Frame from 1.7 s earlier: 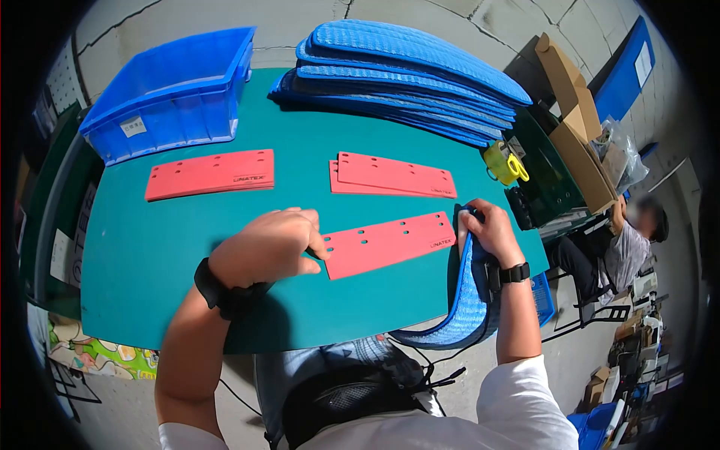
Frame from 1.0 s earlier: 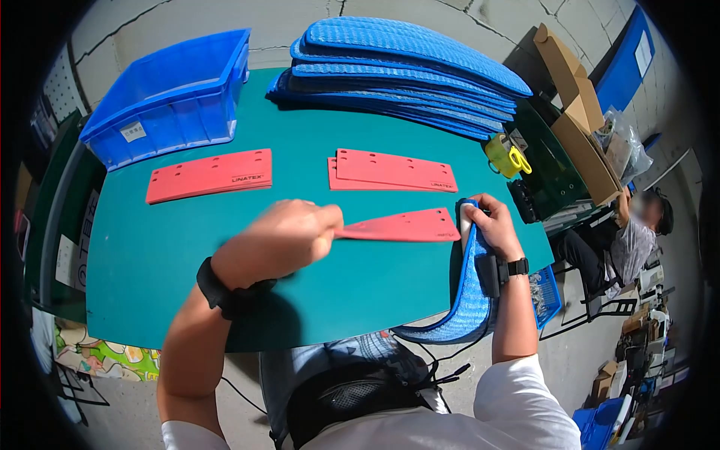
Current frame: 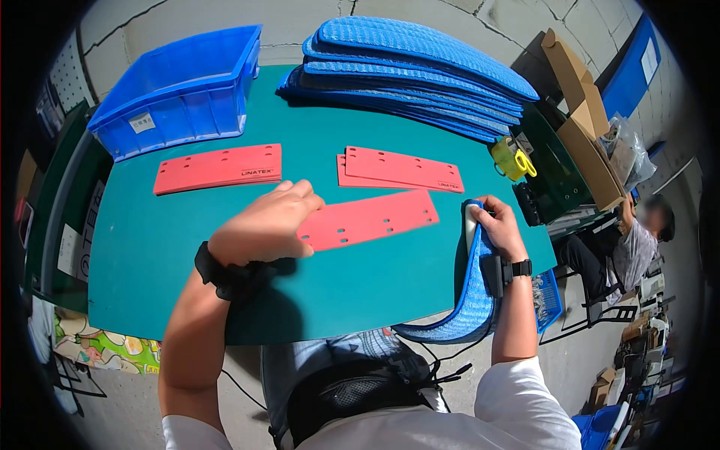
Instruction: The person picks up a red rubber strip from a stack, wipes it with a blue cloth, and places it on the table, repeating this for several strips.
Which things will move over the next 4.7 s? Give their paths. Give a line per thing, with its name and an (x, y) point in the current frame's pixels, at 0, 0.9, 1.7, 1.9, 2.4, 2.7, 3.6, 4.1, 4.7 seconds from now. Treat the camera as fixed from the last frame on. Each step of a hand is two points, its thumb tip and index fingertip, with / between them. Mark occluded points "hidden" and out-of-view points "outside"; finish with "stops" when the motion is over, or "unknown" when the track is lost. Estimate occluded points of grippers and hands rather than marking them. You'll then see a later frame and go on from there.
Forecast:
red rubber strip with holes: (367, 219) (406, 231) (358, 236) (327, 235) (375, 235) (376, 235) (325, 218) (223, 163) (236, 162)
blue cleaning cloth pad: (475, 295) (359, 312) (408, 297) (380, 312) (468, 294) (467, 293) (470, 287) stops
left hand: (304, 253)/(315, 210) (299, 248)/(290, 209) (309, 257)/(304, 217) (317, 265)/(303, 215) (310, 254)/(305, 216) (336, 243)/(341, 211) (301, 240)/(323, 188) (200, 183)/(209, 140) (238, 182)/(250, 138)
right hand: (473, 206)/(470, 207) (309, 223)/(311, 212) (382, 218)/(388, 208) (344, 235)/(348, 224) (468, 213)/(470, 207) stops

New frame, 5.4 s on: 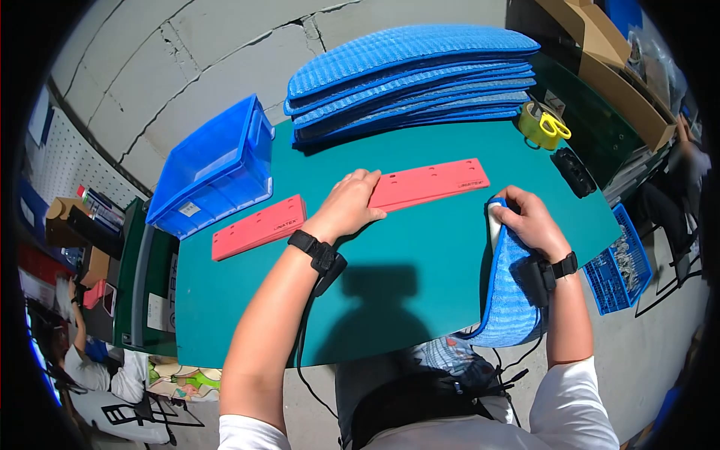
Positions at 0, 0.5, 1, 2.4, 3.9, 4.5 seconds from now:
red rubber strip with holes: (429, 183) (415, 255) (421, 251) (371, 267) (409, 248) (408, 246)
blue cleaning cloth pad: (509, 290) (510, 289) (513, 291) (385, 311) (440, 302) (472, 300)
left hand: (381, 215)/(378, 171) (364, 286)/(373, 237) (365, 291)/(366, 249) (341, 278)/(331, 251) (345, 280)/(341, 255) (351, 288)/(340, 259)
right hand: (495, 209)/(498, 207) (495, 209)/(497, 207) (494, 207)/(495, 207) (339, 256)/(340, 244) (406, 237)/(410, 224) (440, 234)/(445, 223)

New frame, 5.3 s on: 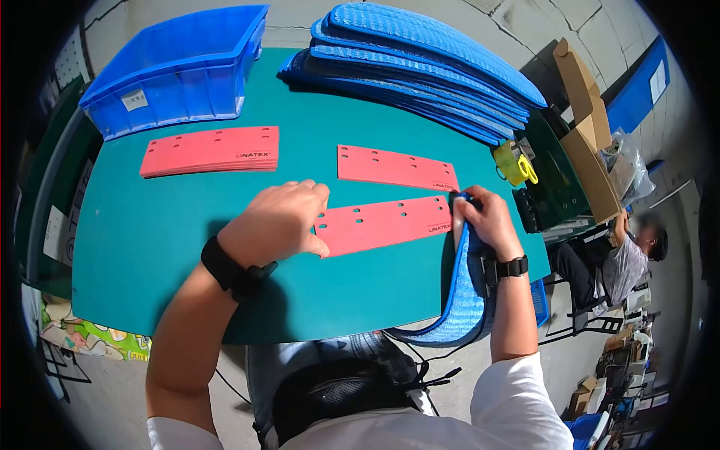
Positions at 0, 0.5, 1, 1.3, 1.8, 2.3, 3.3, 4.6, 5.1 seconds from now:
red rubber strip with holes: (385, 224) (385, 225) (388, 224) (393, 222) (405, 221) (418, 256) (376, 228) (419, 215) (397, 223)
blue cleaning cloth pad: (468, 292) (432, 294) (443, 285) (446, 289) (471, 294) (470, 296) (468, 288) (389, 310) (460, 288)
left hand: (321, 254)/(316, 211) (321, 255)/(313, 212) (323, 256)/(316, 210) (323, 258)/(316, 211) (329, 254)/(334, 209) (336, 268)/(351, 249) (317, 245)/(308, 208) stops
right hand: (458, 202)/(460, 195) (406, 221)/(410, 211) (427, 206)/(432, 196) (433, 204)/(436, 196) (473, 209)/(475, 203) (472, 208)/(472, 209) (467, 202)/(468, 200) (347, 233)/(347, 219) (450, 196)/(446, 192)

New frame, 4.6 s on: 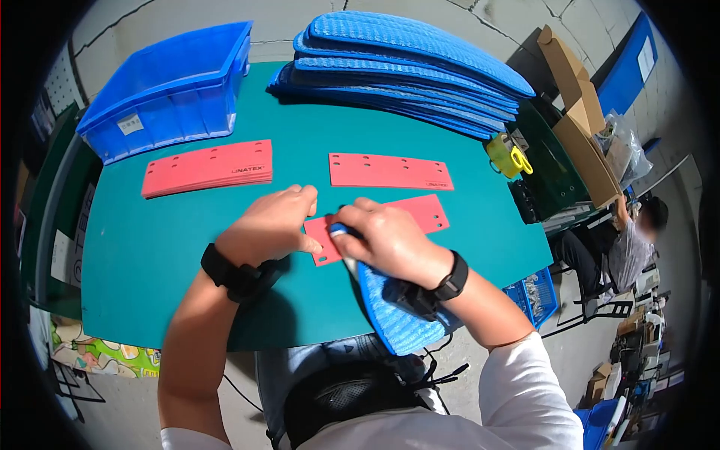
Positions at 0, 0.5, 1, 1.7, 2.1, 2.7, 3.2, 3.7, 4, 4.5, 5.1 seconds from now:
red rubber strip with holes: (407, 215) (377, 226) (382, 210) (339, 217) (214, 164) (230, 161) (208, 163) stops
red rubber strip with holes: (391, 172) (391, 172) (391, 172) (391, 172) (391, 172) (391, 172) (391, 172) (390, 187) (400, 229) stops
blue cleaning cloth pad: (388, 309) (460, 284) (458, 280) (459, 278) (459, 279) (459, 278) (457, 274) (464, 272) (463, 272) (460, 275) (450, 281)
left hand: (314, 252)/(304, 214) (316, 251)/(308, 216) (319, 223)/(316, 201) (313, 235)/(333, 183) (192, 184)/(200, 138) (235, 185)/(235, 138) (299, 188)/(299, 132) (348, 215)/(358, 168) (357, 251)/(372, 203) (320, 248)/(343, 226) (320, 250)/(341, 235)
right hand: (342, 238)/(341, 224) (442, 193)/(439, 190) (450, 192)/(448, 191) (449, 192)/(448, 193) (450, 194)/(448, 192) (448, 194)/(446, 192) (449, 194)/(447, 193) (462, 190)/(458, 188) (460, 190)/(458, 187) (449, 193)/(446, 192) (431, 197)/(430, 189)

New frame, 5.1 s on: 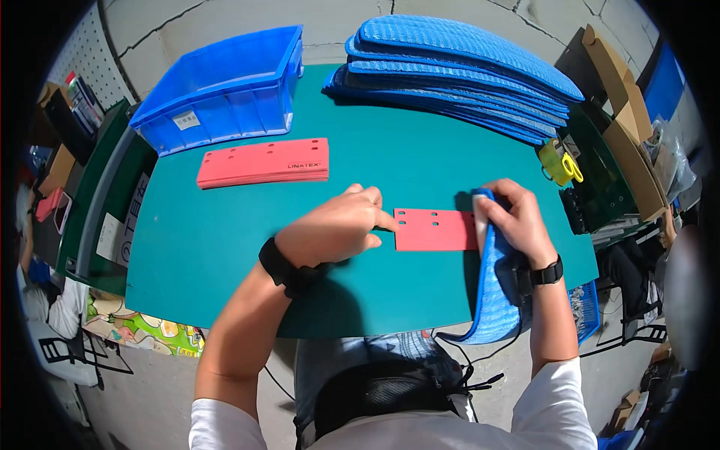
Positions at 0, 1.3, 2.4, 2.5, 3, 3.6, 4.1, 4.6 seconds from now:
red rubber strip with holes: (454, 231) (436, 230) (465, 230) (465, 230) (446, 230) (472, 228) (465, 210) (442, 208)
blue cleaning cloth pad: (495, 287) (472, 295) (520, 299) (517, 293) (479, 296) (519, 299) (525, 293) (525, 293)
left hand: (372, 247)/(393, 234) (378, 246)/(396, 235) (383, 245)/(396, 235) (384, 246)/(396, 235) (387, 249)/(398, 236) (404, 246)/(415, 227) (400, 191)/(402, 194) (378, 239)/(379, 189)
right hand: (482, 201)/(481, 194) (451, 209)/(455, 205) (525, 224)/(528, 216) (519, 217)/(523, 210) (459, 211)/(462, 204) (531, 209)/(528, 208) (541, 206)/(536, 203) (534, 208)/(530, 206)

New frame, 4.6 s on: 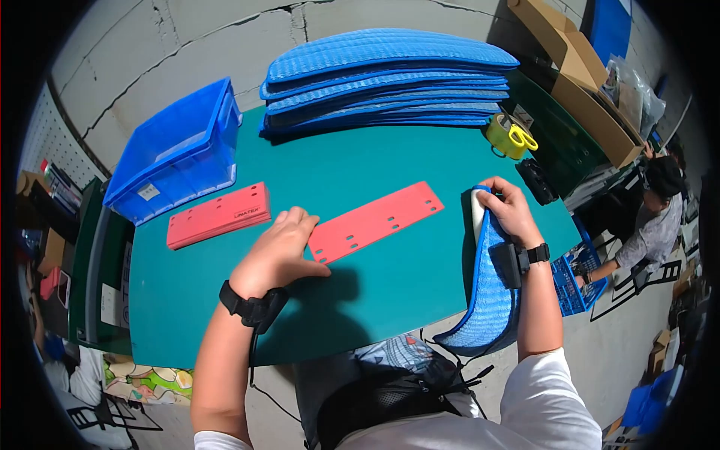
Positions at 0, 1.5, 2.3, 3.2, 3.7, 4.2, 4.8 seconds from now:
red rubber strip with holes: (377, 220) (342, 229) (317, 237) (361, 223) (350, 226) (368, 221) (368, 220)
blue cleaning cloth pad: (492, 281) (413, 287) (384, 293) (450, 281) (418, 297) (453, 272) (481, 272)
left hand: (322, 264)/(314, 218) (315, 262)/(299, 228) (313, 262)/(298, 221) (311, 263)/(305, 225) stops
right hand: (480, 193)/(477, 192) (349, 211)/(351, 202) (312, 225)/(315, 216) (398, 188)/(402, 178) (362, 228)/(359, 214) (404, 192)/(406, 182) (445, 179)/(447, 174)

